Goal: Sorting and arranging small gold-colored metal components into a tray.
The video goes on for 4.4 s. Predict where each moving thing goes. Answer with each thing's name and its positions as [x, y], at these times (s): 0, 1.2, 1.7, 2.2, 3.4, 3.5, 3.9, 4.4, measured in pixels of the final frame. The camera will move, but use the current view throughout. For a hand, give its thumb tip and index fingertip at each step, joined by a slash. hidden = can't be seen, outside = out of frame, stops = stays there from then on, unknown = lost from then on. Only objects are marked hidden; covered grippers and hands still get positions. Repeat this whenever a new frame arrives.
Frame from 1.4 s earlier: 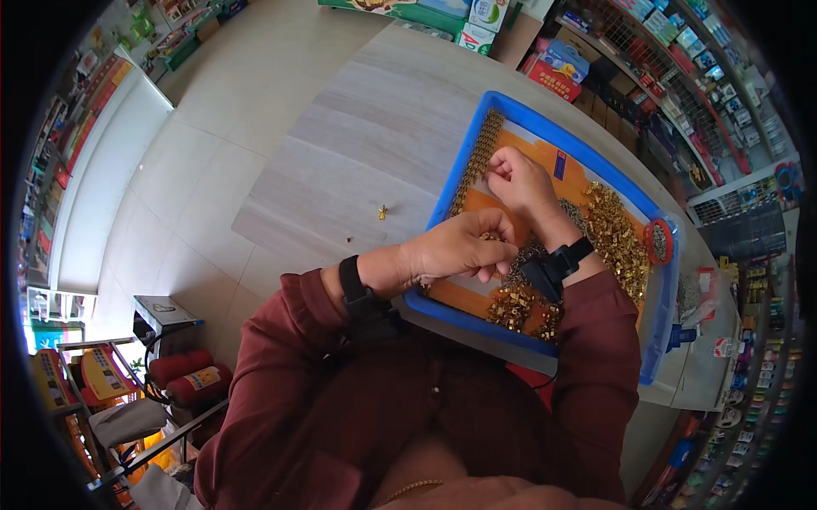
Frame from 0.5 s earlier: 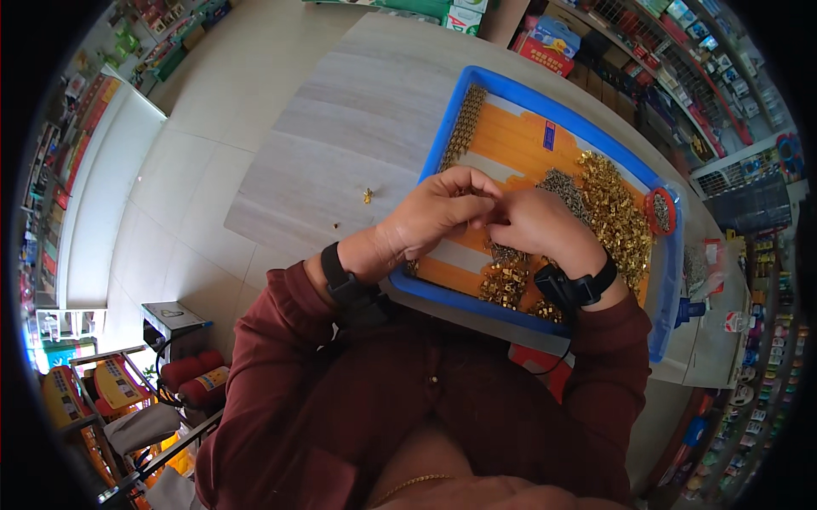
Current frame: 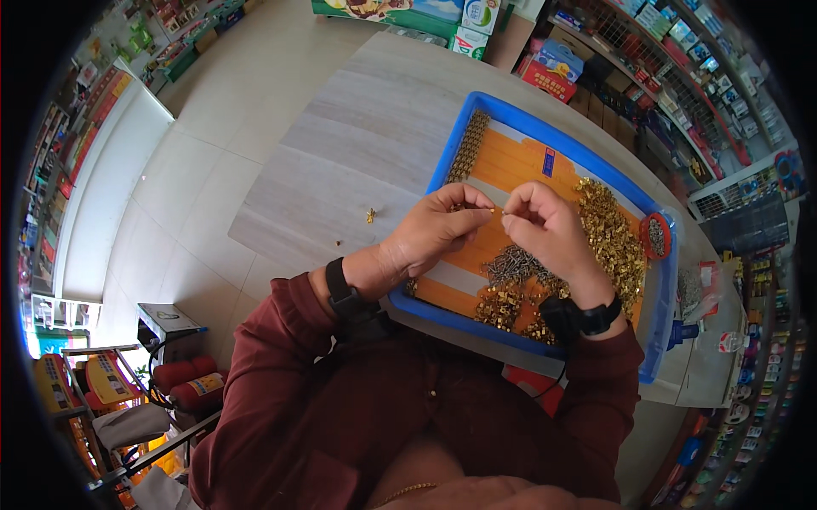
small gold metal component: [495, 209] [493, 208] [508, 128] [497, 122] hidden hidden hidden hidden
right hand: [509, 219]/[509, 214] [503, 214]/[501, 198] [515, 131]/[515, 125] [504, 126]/[505, 118] [533, 177]/[538, 174] [535, 203]/[540, 196] [525, 222]/[533, 213] [523, 231]/[530, 221]

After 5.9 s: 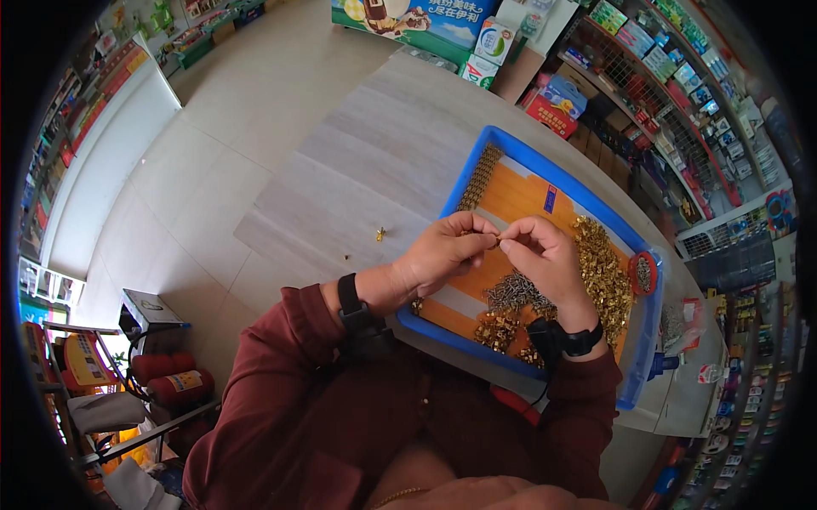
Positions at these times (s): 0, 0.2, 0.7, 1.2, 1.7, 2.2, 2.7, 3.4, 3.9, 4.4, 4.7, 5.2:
small gold metal component: [498, 238] [499, 238] [497, 229] [493, 227] [488, 223] [492, 230] [497, 240] [496, 240] [502, 162] stops
left hand: [494, 236]/[496, 235] [498, 237]/[498, 236] [490, 228]/[494, 221] [487, 213]/[493, 220] [486, 212]/[488, 215] [488, 222]/[495, 221] [493, 237]/[497, 230] [492, 235]/[497, 227] [484, 243]/[499, 230] [486, 243]/[501, 232] [487, 241]/[500, 231] [491, 238]/[500, 231]
right hand: [509, 244]/[510, 237] [510, 242]/[509, 236] [507, 234]/[506, 219] [500, 236]/[499, 220] [463, 303]/[470, 298] [477, 306]/[479, 302] [509, 242]/[509, 235] [509, 246]/[507, 229] [510, 173]/[512, 167] [511, 164]/[515, 160] stops

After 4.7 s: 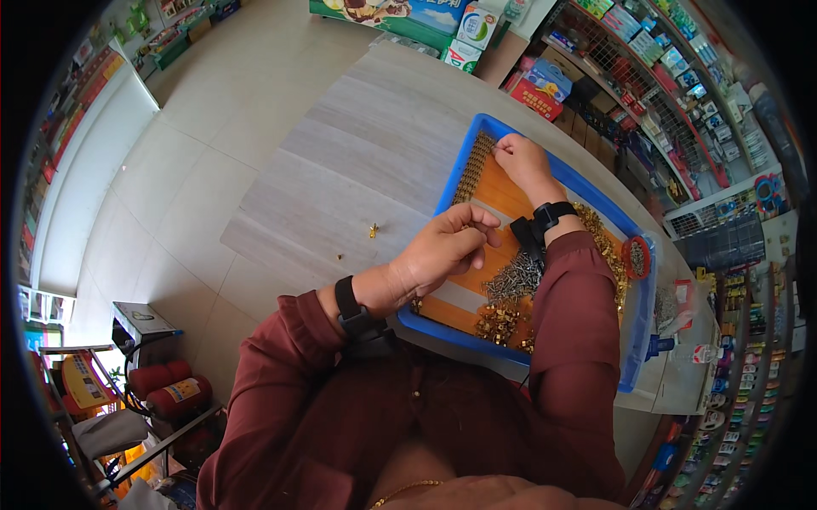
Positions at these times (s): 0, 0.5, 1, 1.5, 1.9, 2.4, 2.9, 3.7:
right hand: [499, 150]/[503, 150] [499, 151]/[505, 151] [527, 240]/[536, 233] [523, 242]/[528, 235] [529, 225]/[530, 223] [499, 239]/[498, 225] [501, 237]/[503, 221] [507, 229]/[502, 214]

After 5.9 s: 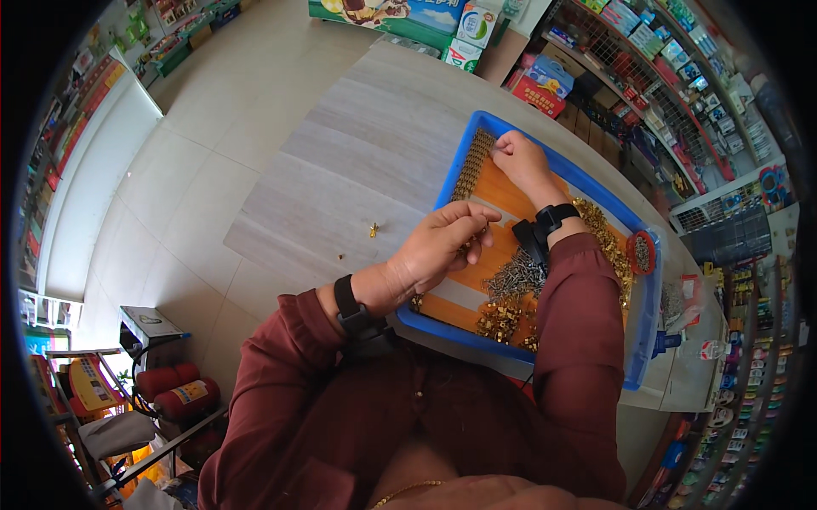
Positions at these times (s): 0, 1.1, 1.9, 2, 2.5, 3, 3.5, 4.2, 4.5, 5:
small gold metal component: hidden [481, 218] [489, 220] [488, 219] [494, 228] [493, 229] [509, 180] [489, 157] hidden hidden
right hand: [497, 154]/[502, 149] [494, 264]/[505, 254] [509, 255]/[510, 251] [514, 243]/[516, 238] [508, 231]/[509, 224] [510, 231]/[505, 222] [514, 182]/[513, 169] [493, 157]/[499, 155] [495, 157]/[500, 154] [514, 259]/[523, 250]

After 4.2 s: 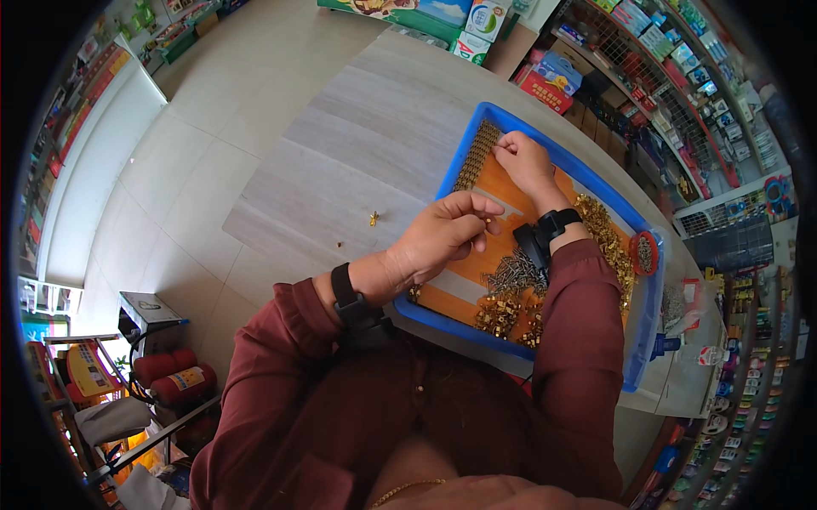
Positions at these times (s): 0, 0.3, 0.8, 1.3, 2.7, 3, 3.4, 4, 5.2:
small gold metal component: hidden hidden hidden [497, 223] [494, 217] [495, 213] [496, 161] [492, 154] hidden
right hand: [498, 150]/[504, 148] [500, 149]/[505, 147] [516, 253]/[524, 245] [515, 257]/[521, 249] [508, 221]/[507, 210] [506, 216]/[506, 203] [501, 166]/[502, 156] [496, 154]/[502, 151] [508, 255]/[513, 246]

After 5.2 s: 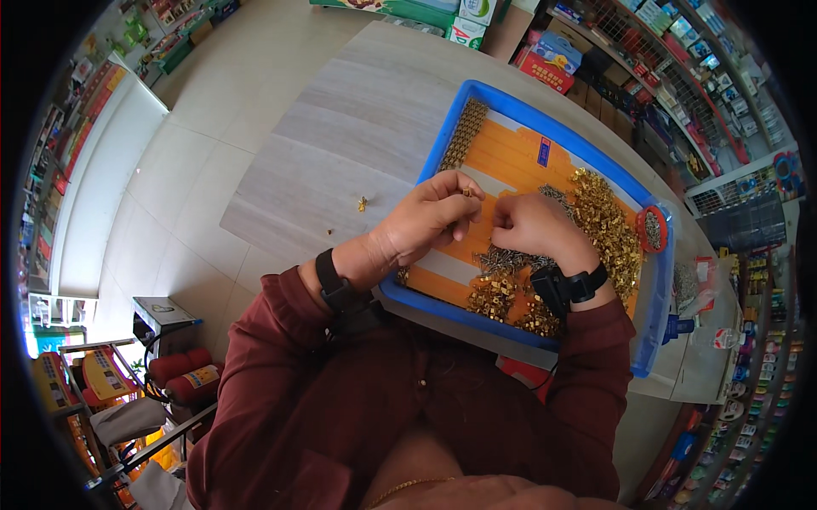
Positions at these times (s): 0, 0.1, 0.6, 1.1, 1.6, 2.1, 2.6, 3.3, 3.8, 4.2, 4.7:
small gold metal component: [476, 198] [477, 202] [471, 195] [481, 194] [483, 195] [493, 170] [483, 138] hidden hidden hidden hidden
right hand: [502, 234]/[508, 225] [507, 230]/[512, 225] [496, 207]/[489, 195] [502, 201]/[498, 188] [493, 203]/[495, 193] [504, 173]/[503, 159] [489, 141]/[493, 131] [502, 154]/[507, 151] [521, 219]/[526, 215] [515, 232]/[518, 224] [501, 207]/[491, 197]

